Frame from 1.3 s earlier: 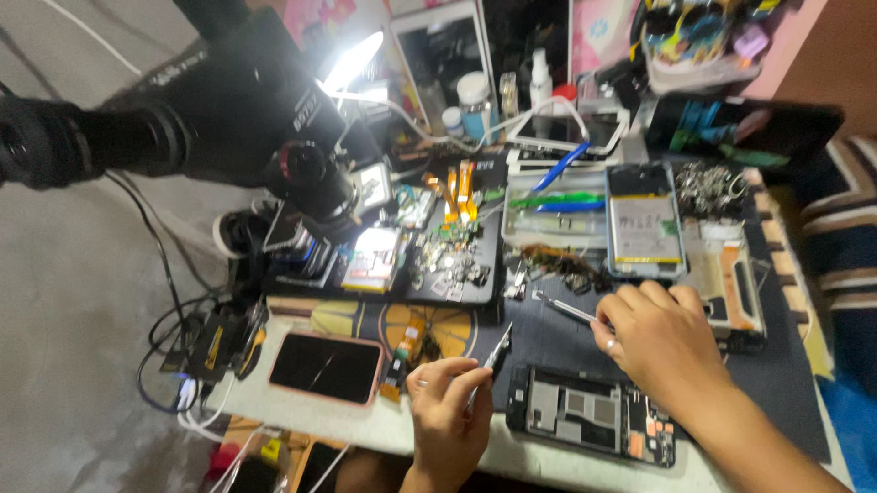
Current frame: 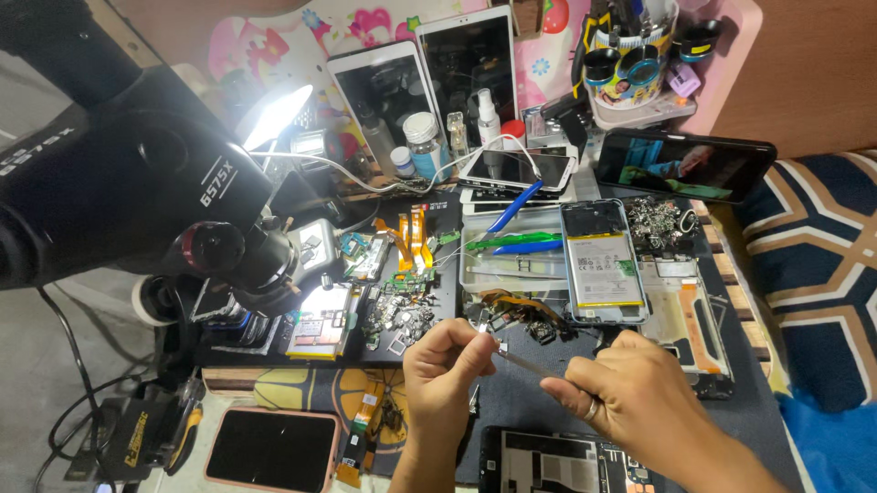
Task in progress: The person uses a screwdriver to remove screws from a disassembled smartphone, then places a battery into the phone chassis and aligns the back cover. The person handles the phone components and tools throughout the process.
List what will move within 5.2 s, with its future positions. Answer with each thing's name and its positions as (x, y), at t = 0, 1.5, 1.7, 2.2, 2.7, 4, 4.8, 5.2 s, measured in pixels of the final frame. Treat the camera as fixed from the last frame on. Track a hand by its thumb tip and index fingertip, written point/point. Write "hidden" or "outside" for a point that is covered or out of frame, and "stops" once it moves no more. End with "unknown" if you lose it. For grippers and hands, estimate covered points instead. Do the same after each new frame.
thin metal pry tool: (534, 370) (581, 371) (576, 368) (556, 369) (535, 369) (561, 375) (522, 425) (522, 425)
left hand: (485, 339)/(488, 348) (410, 316)/(418, 329) (413, 316)/(423, 329) (425, 317)/(432, 332) (430, 316)/(438, 329) (507, 349)/(500, 347) (435, 322)/(424, 322) (466, 363)/(457, 359)
right hand: (547, 392)/(586, 392) (586, 381)/(610, 369) (582, 381)/(599, 368) (667, 315)/(674, 310) (553, 367)/(562, 357) (609, 379)/(627, 360) (622, 355)/(624, 343) (632, 375)/(629, 357)

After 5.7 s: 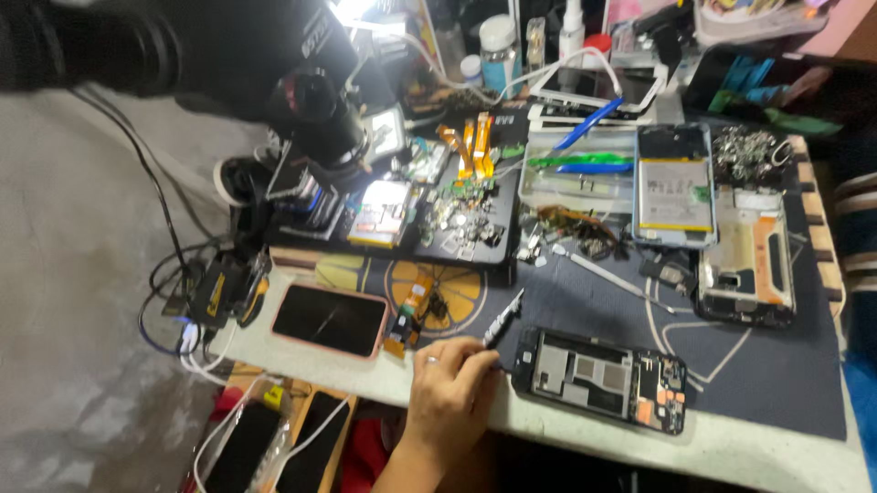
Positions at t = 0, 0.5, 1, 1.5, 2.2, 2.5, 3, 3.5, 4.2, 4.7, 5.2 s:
precision screwdriver with red cap: (497, 329) (499, 317) (532, 310) (524, 311) (532, 288) (534, 287) (516, 282) stops
left hand: (495, 372)/(493, 352) (478, 351)/(482, 336) (510, 331)/(512, 313) (495, 318)/(494, 308) (506, 283)/(510, 276) (520, 288)/(499, 257) (497, 279)/(465, 259) stops
right hand: (682, 319)/(680, 298) (626, 325)/(620, 300) (583, 306)/(581, 285) (581, 312)/(580, 299) (599, 298)/(600, 286) (604, 302)/(603, 289) (597, 298)/(594, 292) stops

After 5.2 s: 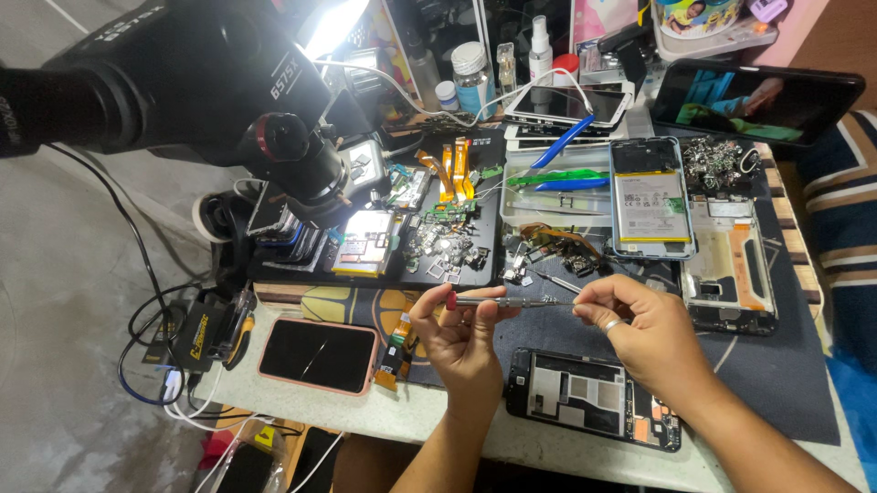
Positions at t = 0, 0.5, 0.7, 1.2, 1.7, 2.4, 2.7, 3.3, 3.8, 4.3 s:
precision screwdriver with red cap: (504, 301) (505, 302) (504, 302) (504, 303) (506, 302) (474, 311) (478, 327) (507, 331) (512, 331) (521, 335)
left hand: (486, 306)/(452, 286) (487, 307)/(451, 289) (486, 306)/(451, 289) (489, 307)/(453, 291) (497, 309)/(455, 289) (477, 317)/(432, 294) (482, 332)/(448, 319) (512, 332)/(492, 318) (515, 332)/(497, 319) (522, 334)/(511, 322)
right hand: (581, 311)/(579, 305) (581, 309)/(580, 304) (581, 310)/(578, 304) (583, 305)/(578, 302) (583, 307)/(580, 302) (563, 444)/(533, 360) (557, 419)/(518, 366) (561, 416)/(527, 366) (562, 412)/(524, 363) (559, 415)/(532, 376)

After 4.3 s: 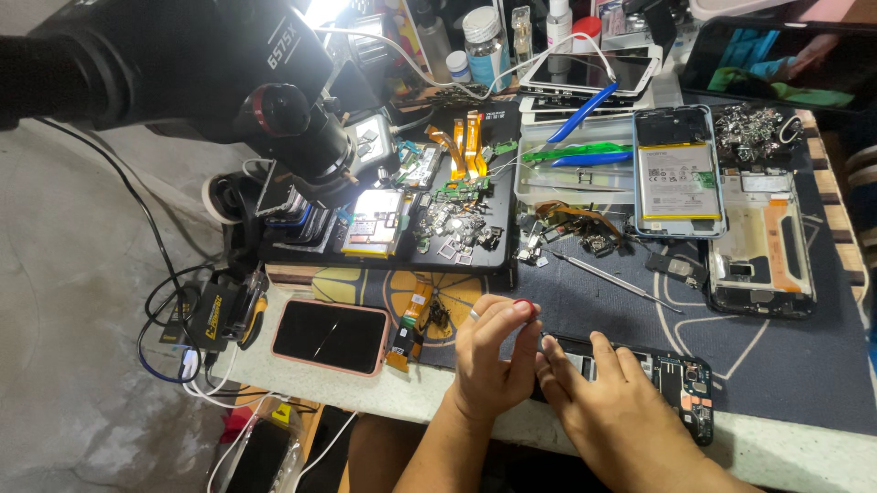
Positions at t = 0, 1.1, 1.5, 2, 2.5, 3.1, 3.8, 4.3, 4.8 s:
precision screwdriver with red cap: (532, 319) (539, 315) (532, 317) (534, 322) (539, 323) (542, 324) (521, 305) (499, 294) (504, 299)
left hand: (533, 318)/(520, 305) (540, 309)/(524, 290) (539, 311)/(521, 291) (529, 308)/(515, 290) (537, 309)/(524, 291) (548, 313)/(530, 292) (528, 299)/(494, 273) (509, 293)/(461, 267) (513, 297)/(466, 267)
right hand: (572, 399)/(543, 359) (570, 394)/(548, 364) (566, 395)/(552, 368) (571, 397)/(545, 367) (575, 395)/(547, 366) (574, 400)/(545, 364) (566, 396)/(541, 360) (577, 336)/(579, 317) (564, 339)/(560, 325)

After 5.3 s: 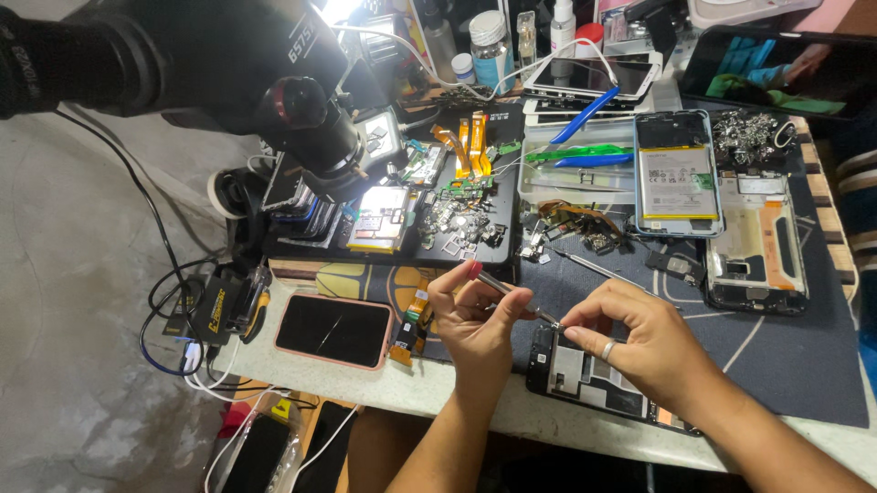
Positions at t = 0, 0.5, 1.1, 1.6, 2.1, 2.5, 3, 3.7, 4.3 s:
precision screwdriver with red cap: (513, 294) (504, 294) (495, 299) (498, 298) (498, 298) (498, 299) (515, 302) (523, 299) (546, 304)
black disassembled phone chassis: (611, 379) (611, 379) (611, 379) (611, 379) (611, 379) (611, 379) (611, 379) (621, 366) (623, 366)
left hand: (523, 293)/(475, 261) (503, 286)/(458, 262) (501, 304)/(449, 287) (501, 305)/(448, 287) (501, 304)/(449, 287) (502, 304)/(449, 287) (529, 314)/(470, 297) (535, 307)/(504, 285) (553, 307)/(538, 284)
right hand: (570, 339)/(570, 327) (578, 321)/(577, 319) (588, 309)/(578, 311) (586, 310)/(576, 311) (587, 305)/(578, 312) (586, 307)/(576, 316) (589, 302)/(578, 313) (599, 409)/(561, 346) (588, 389)/(558, 347)

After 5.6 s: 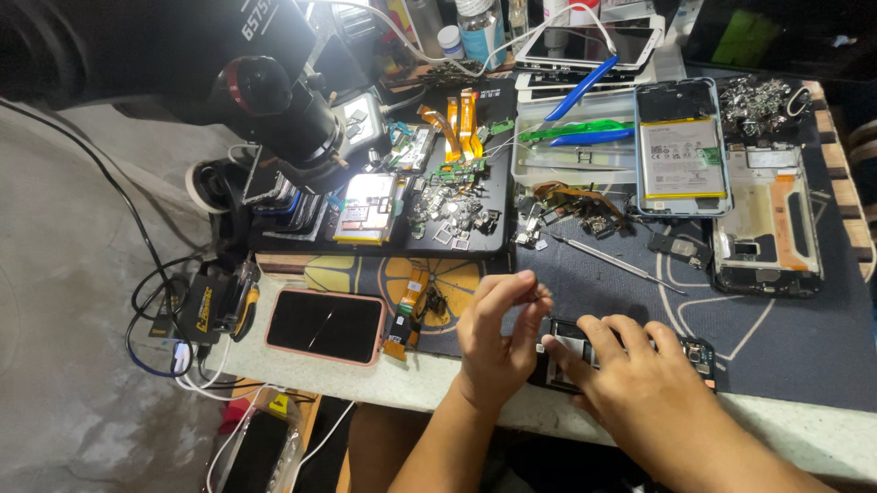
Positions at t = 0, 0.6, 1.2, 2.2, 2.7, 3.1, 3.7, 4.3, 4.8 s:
precision screwdriver with red cap: (537, 296) (547, 304) (549, 306) (561, 310) (547, 307) (551, 309) (525, 297) (494, 292) (505, 299)
left hand: (542, 297)/(525, 272) (548, 301)/(540, 278) (549, 299)/(541, 278) (558, 301)/(556, 285) (554, 310)/(543, 284) (551, 305)/(547, 282) (526, 291)/(499, 267) (496, 290)/(445, 267) (505, 289)/(456, 272)
right hand: (581, 387)/(551, 339) (588, 386)/(555, 344) (574, 385)/(555, 349) (582, 393)/(545, 341) (577, 386)/(551, 340) (577, 387)/(556, 341) (583, 397)/(550, 341) (590, 328)/(593, 300) (560, 341)/(567, 320)

